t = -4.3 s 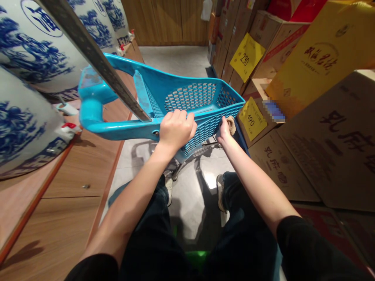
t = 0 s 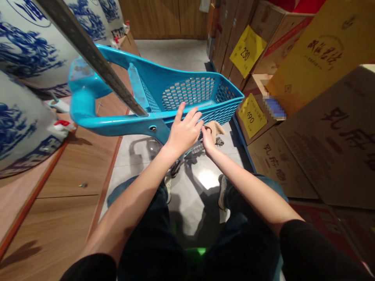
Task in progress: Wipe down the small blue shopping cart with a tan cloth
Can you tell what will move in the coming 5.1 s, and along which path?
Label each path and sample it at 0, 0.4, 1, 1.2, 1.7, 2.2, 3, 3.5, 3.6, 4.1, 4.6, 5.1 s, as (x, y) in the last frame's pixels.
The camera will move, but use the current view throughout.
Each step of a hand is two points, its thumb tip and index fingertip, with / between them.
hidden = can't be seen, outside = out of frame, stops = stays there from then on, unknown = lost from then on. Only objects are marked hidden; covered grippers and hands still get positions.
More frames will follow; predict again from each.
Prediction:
tan cloth: hidden hidden (198, 132) (203, 133) (193, 133) (190, 139) (192, 135) (190, 137) (186, 139) (184, 134) (188, 133) (188, 135)
left hand: (201, 127)/(203, 125) (187, 124)/(195, 111) (184, 121)/(191, 108) (184, 122)/(190, 108) (185, 121)/(190, 108) (182, 119)/(190, 108) (182, 119)/(189, 108) (182, 119)/(190, 109) (183, 121)/(192, 115) (163, 148)/(168, 145) (167, 141)/(157, 145) (166, 140)/(160, 144)

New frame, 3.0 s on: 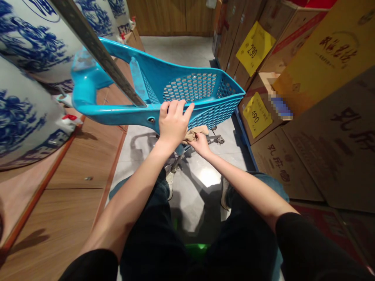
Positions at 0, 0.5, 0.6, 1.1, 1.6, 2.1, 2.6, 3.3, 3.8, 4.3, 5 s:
left hand: (187, 116)/(194, 106) (186, 116)/(195, 106) (188, 118)/(196, 112) (167, 145)/(171, 143) (170, 138)/(161, 142) (170, 137)/(163, 141) stops
right hand: (186, 140)/(187, 137) (189, 140)/(188, 139) (190, 137)/(189, 135) (195, 125)/(191, 121) (187, 144)/(183, 139) (183, 146)/(180, 145) (182, 144)/(179, 143) (188, 138)/(184, 136) (186, 143)/(181, 140) (184, 144)/(181, 139) (192, 138)/(191, 136)

